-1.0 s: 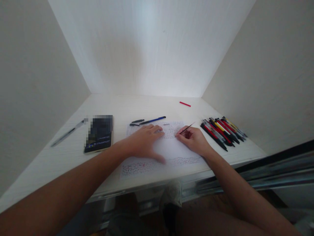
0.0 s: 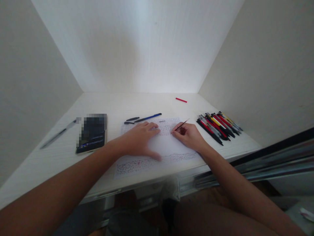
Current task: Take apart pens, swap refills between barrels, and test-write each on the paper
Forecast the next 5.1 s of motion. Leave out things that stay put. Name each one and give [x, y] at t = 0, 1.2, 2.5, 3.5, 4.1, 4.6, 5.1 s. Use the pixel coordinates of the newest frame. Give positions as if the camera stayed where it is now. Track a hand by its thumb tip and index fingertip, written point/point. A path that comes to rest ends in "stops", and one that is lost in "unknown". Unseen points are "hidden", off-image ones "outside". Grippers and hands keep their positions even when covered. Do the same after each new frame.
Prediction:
thin pen refill: [180, 126] [181, 125] [173, 113] hidden [166, 115] [164, 116] [163, 120]
left hand: [158, 159]/[161, 132] [158, 159]/[161, 133] [156, 133]/[154, 130] [153, 123]/[154, 123] [153, 125]/[155, 128] [155, 127]/[155, 129] [156, 126]/[155, 127]
right hand: [173, 133]/[173, 132] [174, 132]/[174, 132] [170, 115]/[166, 115] [157, 116]/[153, 112] [160, 115]/[156, 121] [159, 117]/[157, 120] [155, 124]/[155, 128]

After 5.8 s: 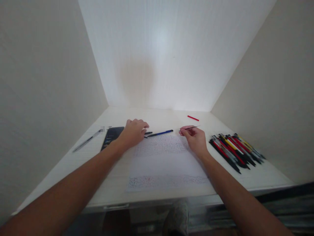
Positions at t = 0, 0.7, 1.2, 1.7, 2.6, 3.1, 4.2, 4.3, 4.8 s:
thin pen refill: [189, 128] [186, 133] [182, 135] [181, 138] [183, 137] [187, 134] [185, 135] [185, 135] [191, 128]
left hand: [144, 130]/[148, 129] [169, 136]/[170, 140] [168, 138]/[171, 139] [170, 140]/[173, 141] [174, 134]/[176, 136] [174, 134]/[175, 130] [176, 136]/[176, 135] [177, 136]/[176, 136] [172, 136]/[174, 137]
right hand: [182, 129]/[182, 129] [185, 133]/[179, 131] [181, 136]/[174, 135] [178, 137]/[173, 139] [176, 136]/[173, 136] [180, 132]/[177, 134] [179, 135]/[176, 137] [178, 135]/[175, 137] [185, 126]/[182, 123]

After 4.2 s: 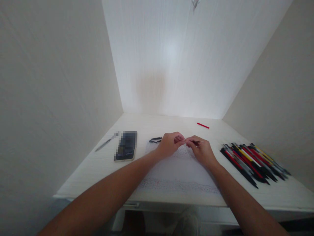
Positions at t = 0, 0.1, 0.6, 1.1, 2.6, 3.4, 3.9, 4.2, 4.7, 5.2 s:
thin pen refill: [194, 142] [193, 142] [200, 135] hidden hidden hidden hidden hidden hidden [203, 135]
red pen barrel: [203, 125] [203, 125] [203, 125] [199, 124] [192, 141] [189, 140] [189, 140] [188, 141] [190, 138] [192, 134]
left hand: [185, 143]/[184, 141] [186, 143]/[185, 142] [181, 142]/[183, 143] [181, 144]/[184, 144] [184, 136]/[186, 136] [181, 138]/[185, 140] [180, 138]/[184, 140] [180, 139]/[184, 142] [189, 138]/[194, 132] [156, 132]/[161, 130]
right hand: [187, 141]/[185, 143] [186, 141]/[184, 143] [194, 133]/[191, 130] [198, 126]/[200, 125] [190, 142]/[189, 141] [193, 145]/[189, 142] [193, 145]/[190, 144] [193, 146]/[189, 144] [189, 141]/[188, 141] [193, 132]/[193, 138]

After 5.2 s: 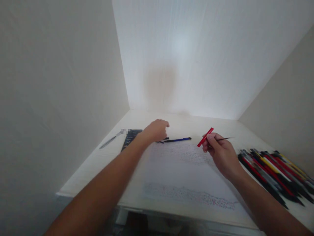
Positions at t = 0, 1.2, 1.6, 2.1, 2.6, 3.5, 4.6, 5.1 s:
thin pen refill: [221, 139] [212, 138] [209, 139] [209, 138] [208, 140] [192, 148] [207, 156] [205, 159]
red pen barrel: [206, 137] [202, 136] [200, 138] [200, 138] [199, 139] [196, 140] [204, 135] [206, 134]
black pen grip section: [165, 138] [188, 144] [188, 147] [188, 146] [189, 147] [188, 151] [202, 159] [200, 161]
left hand: [164, 132]/[169, 129] [186, 145]/[188, 145] [187, 148]/[189, 148] [188, 149]/[190, 148] [188, 149]/[190, 149] [193, 153]/[196, 152] [200, 165]/[199, 157] [197, 168]/[199, 159]
right hand: [208, 135]/[207, 142] [204, 132]/[203, 137] [201, 134]/[200, 141] [201, 134]/[201, 141] [200, 135]/[200, 142] [198, 136]/[196, 141] [204, 130]/[204, 139] [206, 130]/[205, 135]

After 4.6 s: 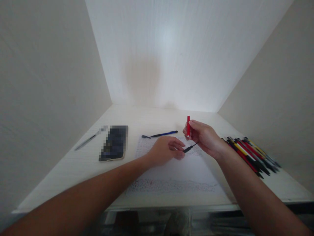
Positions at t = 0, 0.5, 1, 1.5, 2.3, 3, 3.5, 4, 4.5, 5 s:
thin pen refill: [191, 147] [190, 149] [188, 143] [173, 129] [163, 129] [166, 132] hidden hidden hidden hidden
red pen barrel: [188, 127] [190, 126] [201, 121] [192, 128] [187, 131] [185, 134] [185, 133] [186, 132] [184, 133] [182, 135]
black pen grip section: [187, 149] [185, 152] [183, 147] [170, 133] [158, 131] [160, 133] [169, 132] stops
left hand: [185, 156]/[184, 148] [183, 159]/[184, 151] [181, 154]/[182, 148] [169, 139]/[171, 134] [155, 132]/[161, 132] [158, 134]/[163, 134] [167, 134]/[167, 130] [169, 129]/[167, 125] [166, 124]/[164, 130] [168, 130]/[166, 125]
right hand: [188, 122]/[188, 130] [190, 122]/[190, 127] [202, 121]/[201, 121] [192, 125]/[191, 130] [187, 131]/[184, 131] [183, 135]/[180, 134] [183, 135]/[180, 134] [184, 134]/[182, 132] [183, 134]/[181, 133] [183, 133]/[179, 133]

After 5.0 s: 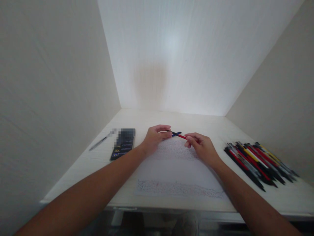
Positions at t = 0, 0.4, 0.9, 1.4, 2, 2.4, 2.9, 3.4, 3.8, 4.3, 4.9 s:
red pen barrel: [186, 138] [186, 140] [184, 141] [185, 140] [186, 139] [184, 154] [184, 154] [192, 141] [184, 137] [186, 139] [215, 145]
black pen grip section: [174, 133] [173, 131] [174, 130] [175, 130] [177, 130] [177, 138] [178, 139] [200, 122] [204, 137] [205, 136] [205, 133]
black pen clicker piece: [152, 139] [152, 139] [152, 139] [152, 139] [152, 139] [152, 139] [152, 139] [152, 139] [157, 134] [172, 141] [173, 149]
left hand: [173, 134]/[171, 128] [171, 127]/[170, 129] [174, 126]/[175, 127] [177, 127]/[178, 127] [179, 128]/[180, 127] [180, 133]/[182, 139] [179, 135]/[182, 140] [146, 136]/[150, 134] [152, 135]/[154, 138] [171, 142]/[173, 143] [171, 142]/[168, 150]
right hand: [188, 137]/[184, 137] [183, 141]/[182, 141] [182, 142]/[182, 145] [181, 142]/[179, 143] [182, 139]/[179, 145] [183, 147]/[183, 165] [183, 147]/[188, 168] [195, 131]/[189, 136] [186, 137]/[182, 137] [189, 137]/[185, 138] [211, 138]/[206, 133]

